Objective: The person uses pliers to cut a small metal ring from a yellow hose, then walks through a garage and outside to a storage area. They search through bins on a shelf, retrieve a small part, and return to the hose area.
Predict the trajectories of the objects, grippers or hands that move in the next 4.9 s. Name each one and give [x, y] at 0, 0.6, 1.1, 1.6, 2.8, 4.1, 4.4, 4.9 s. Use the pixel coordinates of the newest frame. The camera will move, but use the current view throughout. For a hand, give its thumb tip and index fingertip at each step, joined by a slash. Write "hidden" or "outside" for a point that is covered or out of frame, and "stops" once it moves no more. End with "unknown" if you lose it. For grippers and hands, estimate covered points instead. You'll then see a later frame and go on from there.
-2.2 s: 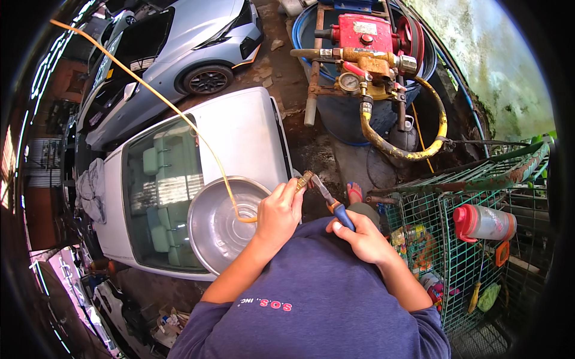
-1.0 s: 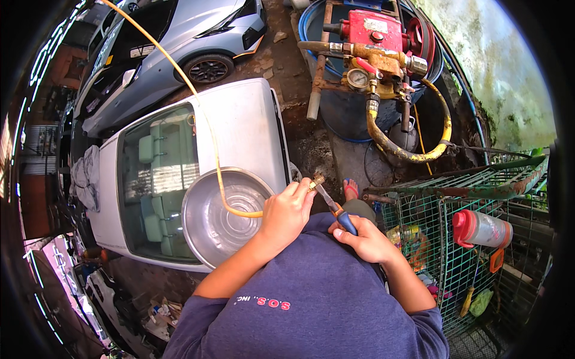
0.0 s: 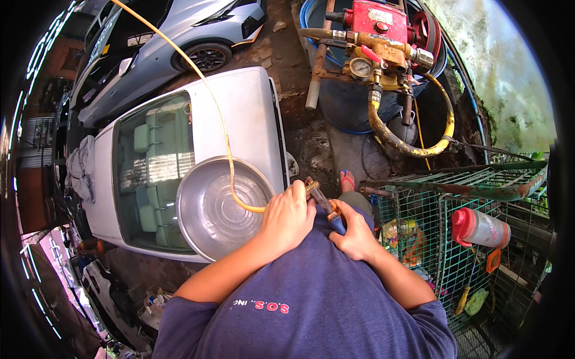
yellow hose with brass fitting: [217, 104] [209, 114] [205, 105] [221, 87] [205, 80] [208, 80] [195, 89] [201, 104]
pliers with blue and orange handles: [330, 211] [328, 208] [338, 216] [339, 210] [330, 192] [325, 205] [328, 207] [317, 228]
small brass valve with red lever: [312, 184] [308, 182] [324, 192] [322, 180] [309, 158] [304, 184] [309, 185] [298, 219]
left hand: [309, 200]/[303, 193] [314, 204]/[305, 201] [314, 216]/[310, 212] [318, 203]/[308, 186] [298, 178]/[298, 164] [291, 207]/[299, 166] [300, 212]/[311, 176] [295, 232]/[296, 215]
right hand: [333, 232]/[332, 201] [333, 227]/[332, 194] [331, 230]/[323, 193] [332, 226]/[329, 180] [336, 224]/[334, 159] [341, 232]/[330, 217] [334, 226]/[326, 195] [324, 241]/[316, 211]

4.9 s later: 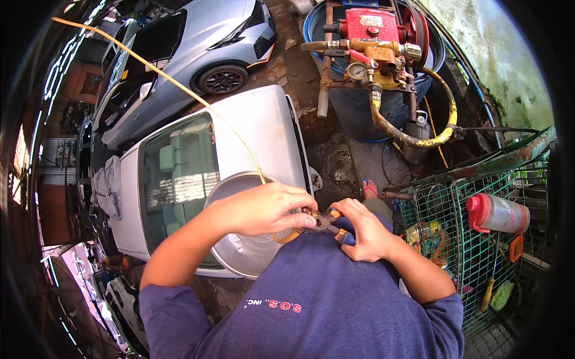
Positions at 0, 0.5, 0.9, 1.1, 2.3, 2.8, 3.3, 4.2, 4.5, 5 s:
yellow hose with brass fitting: [220, 117] [240, 104] [225, 96] [200, 94] [228, 96] [214, 98] [220, 115] [261, 99] [249, 102] [263, 93]
pliers with blue and orange handles: [334, 226] [334, 227] [335, 212] [331, 218] [324, 216] [326, 219] [317, 226] [488, 274] [487, 273] [484, 272]
small brass valve with red lever: [313, 215] [314, 215] [310, 202] [304, 210] [293, 205] [306, 224] [286, 217] [340, 148] [362, 164] [369, 214]
left hand: [310, 227]/[311, 212] [313, 227]/[314, 193] [309, 223]/[318, 180] [311, 232]/[317, 209] [285, 198]/[282, 206] [310, 232]/[302, 215] [289, 206]/[297, 211] [332, 164]/[334, 145] [346, 179]/[362, 162] [359, 223]/[354, 209]
right hand: [342, 239]/[332, 209] [343, 242]/[337, 210] [340, 227]/[338, 196] [336, 230]/[332, 201] [335, 231]/[327, 201] [335, 233]/[325, 205] [328, 235]/[322, 207] [477, 281]/[500, 270] [460, 246]/[475, 234] [378, 209]/[373, 204]

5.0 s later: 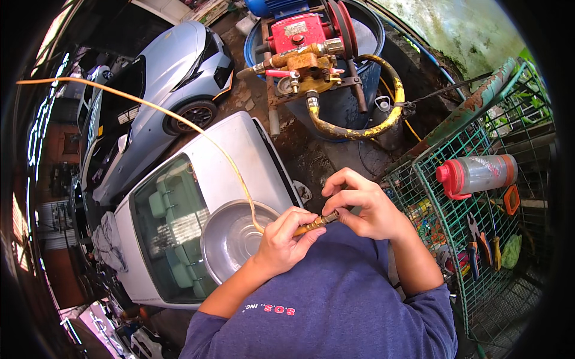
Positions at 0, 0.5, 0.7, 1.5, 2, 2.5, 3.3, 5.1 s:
yellow hose with brass fitting: [205, 135] [197, 132] [189, 137] [200, 133] [225, 116] [194, 147] [197, 134] [193, 128]
small brass valve with red lever: [330, 217] [321, 210] [311, 219] [338, 205] [360, 207] [348, 204] [345, 201] [328, 184]
left hand: [323, 228]/[314, 216] [312, 226]/[306, 212] [309, 227]/[304, 213] [295, 196]/[304, 175] [302, 163]/[305, 158] [307, 164]/[307, 170] [300, 162]/[310, 176] [312, 190]/[313, 185]
right hand: [338, 210]/[327, 207] [331, 208]/[326, 203] [323, 224]/[319, 215] [333, 218]/[341, 201] [354, 217]/[361, 202] [343, 214]/[347, 201] [340, 212]/[344, 199] [324, 199]/[325, 178]

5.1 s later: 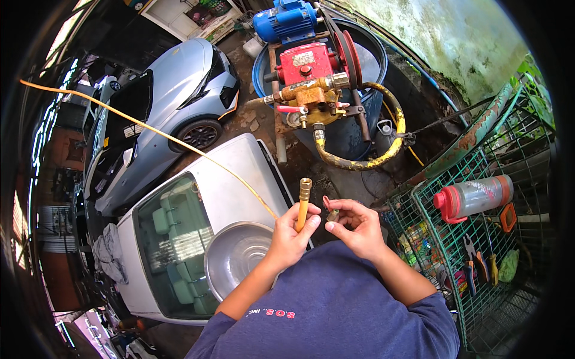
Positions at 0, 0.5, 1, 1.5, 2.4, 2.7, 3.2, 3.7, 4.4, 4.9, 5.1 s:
yellow hose with brass fitting: [205, 156] [204, 162] [211, 162] [208, 165] [216, 154] [226, 153] [233, 163] [225, 162] [230, 163] [239, 165] [243, 163]
small brass valve with red lever: [332, 213] [324, 229] [325, 232] [326, 234] [333, 245] hidden hidden hidden [333, 243] [342, 251] [344, 254]
small sealing ring: hidden [324, 233] [331, 234] [338, 234] [344, 240] [339, 255] [329, 263] [323, 268] [330, 274] [337, 280] [335, 283]
left hand: [317, 218]/[317, 213] [313, 237]/[317, 226] [313, 240]/[317, 228] [314, 239]/[320, 229] [318, 255]/[326, 246] [318, 256]/[329, 247] [316, 261]/[327, 250] [315, 257]/[324, 248] [326, 256]/[333, 244] [332, 267]/[340, 255] [332, 266]/[341, 256]
right hand: [328, 227]/[329, 207] [326, 241]/[327, 224] [336, 244]/[333, 241] [340, 236]/[339, 233] [348, 241]/[346, 235] [348, 254]/[345, 252] [338, 270]/[342, 254] [336, 271]/[334, 261] [333, 260]/[345, 251] [326, 293]/[343, 278] [325, 296]/[342, 283]

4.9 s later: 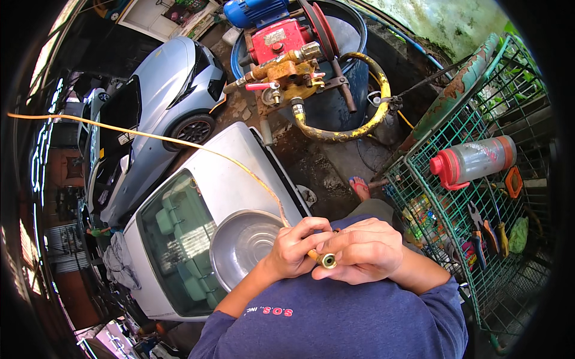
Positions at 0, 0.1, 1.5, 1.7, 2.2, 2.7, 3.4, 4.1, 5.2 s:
yellow hose with brass fitting: [212, 151] [215, 148] [202, 154] [205, 154] [210, 146] [227, 165] [184, 176] [204, 154] [201, 158]
small brass valve with red lever: [334, 230] [337, 232] [332, 203] [330, 209] [331, 210] hidden hidden hidden hidden
left hand: [326, 247]/[332, 234] [326, 247]/[333, 235] [321, 222]/[328, 208] [321, 224]/[326, 212] [324, 225]/[324, 213] [342, 234]/[343, 224] [306, 234]/[300, 232] [323, 227]/[318, 224] [299, 202]/[290, 202]
right hand: [315, 277]/[332, 259] [314, 280]/[331, 264] [343, 220]/[355, 209] [336, 231]/[350, 218] [328, 245]/[338, 233] [371, 225]/[373, 211] [337, 208]/[330, 210] [343, 210]/[341, 203] [377, 95]/[365, 94]

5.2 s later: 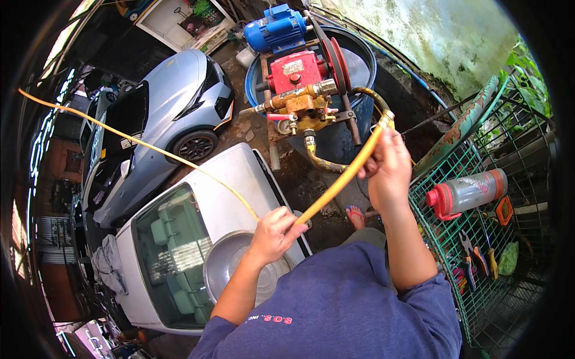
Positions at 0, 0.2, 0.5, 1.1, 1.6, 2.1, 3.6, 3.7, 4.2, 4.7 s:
yellow hose with brass fitting: [211, 176] [188, 193] [208, 176] [259, 183] [259, 183] [259, 183] [259, 183] hidden hidden hidden
pliers with blue and orange handles: [471, 254] [471, 254] [471, 254] [471, 254] [471, 254] [480, 240] [318, 195] [308, 188] [347, 267] [353, 291]
small brass valve with red lever: hidden hidden hidden [315, 234] [335, 227] [335, 232] [326, 294] [319, 288] [319, 283] [321, 297]
yellow-handled screwdriver: [492, 258] [492, 258] [492, 258] [492, 258] hidden hidden [319, 208] [308, 200] [336, 273] [349, 295]
left hand: [305, 227]/[296, 227] [310, 197]/[293, 203] [360, 124]/[351, 120] [325, 233]/[326, 229] [336, 222]/[343, 223] [335, 240]/[338, 228] [330, 291]/[326, 293] [327, 290]/[323, 289] [323, 284]/[319, 284] [326, 296]/[318, 291]
right hand: [385, 135]/[374, 133] [351, 173]/[355, 165] [325, 215]/[327, 207] [376, 235]/[366, 227] [462, 262]/[491, 240] [478, 255]/[486, 249] [305, 195]/[311, 196] [294, 189]/[299, 189] [341, 253]/[340, 257] [343, 285]/[346, 288]

